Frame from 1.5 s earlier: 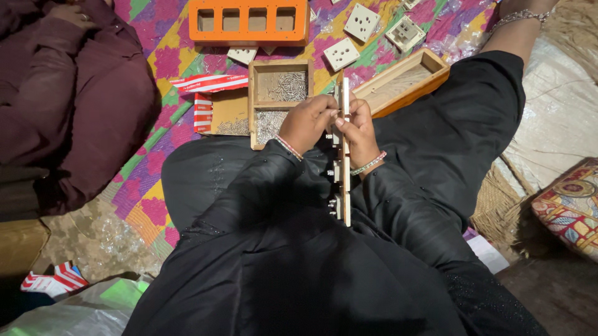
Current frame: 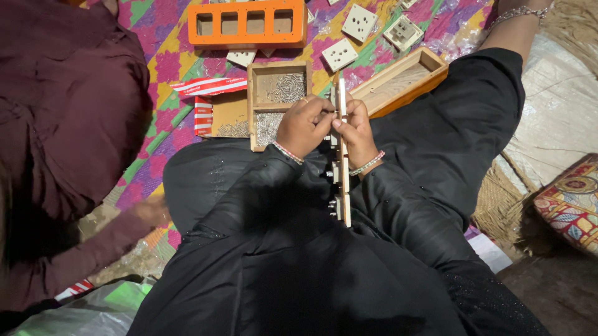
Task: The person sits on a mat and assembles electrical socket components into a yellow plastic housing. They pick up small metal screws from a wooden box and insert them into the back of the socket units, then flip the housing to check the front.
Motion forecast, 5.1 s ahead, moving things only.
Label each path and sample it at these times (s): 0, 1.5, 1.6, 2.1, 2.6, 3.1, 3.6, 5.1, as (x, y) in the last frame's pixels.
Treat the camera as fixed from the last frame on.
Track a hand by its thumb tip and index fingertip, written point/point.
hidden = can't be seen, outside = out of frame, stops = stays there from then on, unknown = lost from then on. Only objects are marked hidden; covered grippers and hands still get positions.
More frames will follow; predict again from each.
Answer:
yellow four-socket panel: (342, 153) (343, 152) (344, 152) (346, 147) (344, 144) (343, 142) (344, 142) (332, 140)
left hand: (332, 116)/(330, 111) (327, 120)/(336, 116) (326, 120)/(337, 115) (283, 124)/(283, 126) (292, 124)/(292, 124) (296, 123)/(301, 121) (295, 114)/(292, 115) (326, 80)/(326, 82)
right hand: (336, 122)/(345, 112) (337, 122)/(348, 110) (338, 122)/(348, 106) (348, 117)/(348, 79) (354, 113)/(343, 83) (351, 112)/(340, 83) (354, 113)/(342, 84) (343, 115)/(321, 95)

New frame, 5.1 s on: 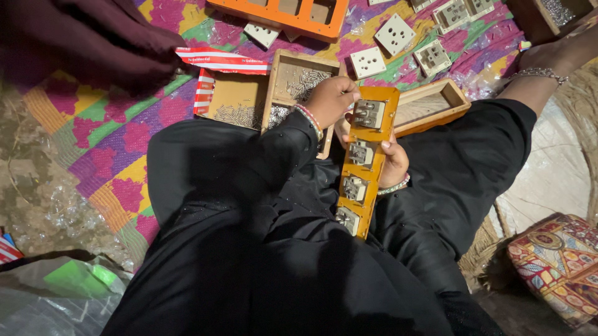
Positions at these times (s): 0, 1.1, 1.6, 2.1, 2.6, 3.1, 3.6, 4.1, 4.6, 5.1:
yellow four-socket panel: (363, 164) (363, 166) (366, 169) (365, 169) (360, 169) (365, 172) (355, 179) (340, 174) (335, 170) (365, 171)
left hand: (357, 96)/(355, 97) (347, 99)/(358, 98) (347, 102)/(358, 100) (348, 102)/(358, 99) (346, 102)/(356, 100) (359, 100)/(352, 105) (373, 152)/(353, 149) (339, 139)/(327, 144) (313, 140)/(314, 144) (310, 137)/(302, 130)
right hand: (385, 144)/(362, 114) (382, 144)/(370, 112) (386, 148)/(369, 112) (386, 149)/(370, 111) (381, 150)/(369, 114) (378, 148)/(370, 109) (341, 142)/(376, 107) (324, 159)/(356, 114) (323, 190)/(369, 137) (341, 179)/(398, 132)

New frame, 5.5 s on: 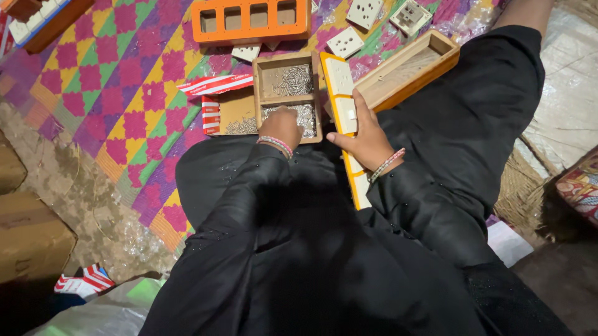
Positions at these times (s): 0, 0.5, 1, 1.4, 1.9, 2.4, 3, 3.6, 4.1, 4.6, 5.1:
left hand: (298, 127)/(294, 121) (293, 112)/(289, 110) (298, 119)/(298, 117) (303, 107)/(303, 108) (314, 105)/(317, 106) (315, 104)/(318, 108) (320, 105)/(320, 105) (323, 101)/(321, 102) (323, 99)/(321, 101) (321, 103)/(316, 98) (319, 104)/(315, 95)
right hand: (329, 138)/(356, 89) (349, 128)/(341, 96) (354, 118)/(339, 98) (363, 116)/(332, 113) (363, 117)/(329, 115) (363, 118)/(328, 116) (364, 116)/(331, 117) (365, 112)/(331, 111) (368, 112)/(332, 108) stops

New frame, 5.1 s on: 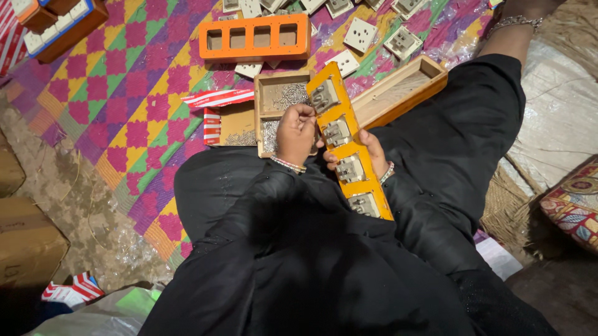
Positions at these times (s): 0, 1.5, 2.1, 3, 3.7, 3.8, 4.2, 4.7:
yellow four-socket panel: (347, 144) (347, 144) (347, 151) (338, 148) (338, 156) (339, 158) (337, 163) (343, 164)
left hand: (316, 119)/(313, 111) (297, 131)/(290, 124) (299, 134)/(297, 131) (321, 123)/(322, 122) (331, 126)/(332, 127) (332, 127)/(333, 128) (330, 131)/(333, 131) (327, 135)/(329, 132)
right hand: (364, 131)/(325, 125) (351, 134)/(332, 125) (341, 137)/(331, 115) (330, 141)/(331, 114) (331, 149)/(336, 124) (331, 151)/(336, 125) (331, 157)/(335, 131) (346, 152)/(348, 127)

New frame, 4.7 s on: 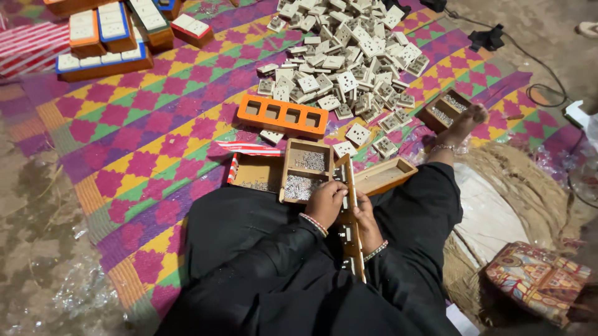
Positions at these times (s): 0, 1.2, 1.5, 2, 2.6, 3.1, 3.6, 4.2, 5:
yellow four-socket panel: (349, 219) (345, 208) stops
right hand: (356, 207)/(354, 189) (354, 202)/(347, 187) (355, 202)/(348, 187) (354, 201)/(347, 187) (352, 201)/(345, 187) stops

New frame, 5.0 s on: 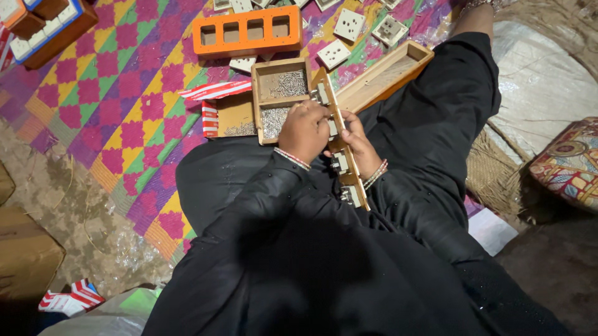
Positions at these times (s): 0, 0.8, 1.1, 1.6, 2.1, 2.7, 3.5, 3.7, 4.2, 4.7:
left hand: (322, 118)/(327, 113) (327, 115)/(324, 115) (327, 117)/(326, 115) (326, 114)/(322, 114) (330, 120)/(329, 120) (336, 125)/(334, 116) (331, 116)/(329, 114) stops

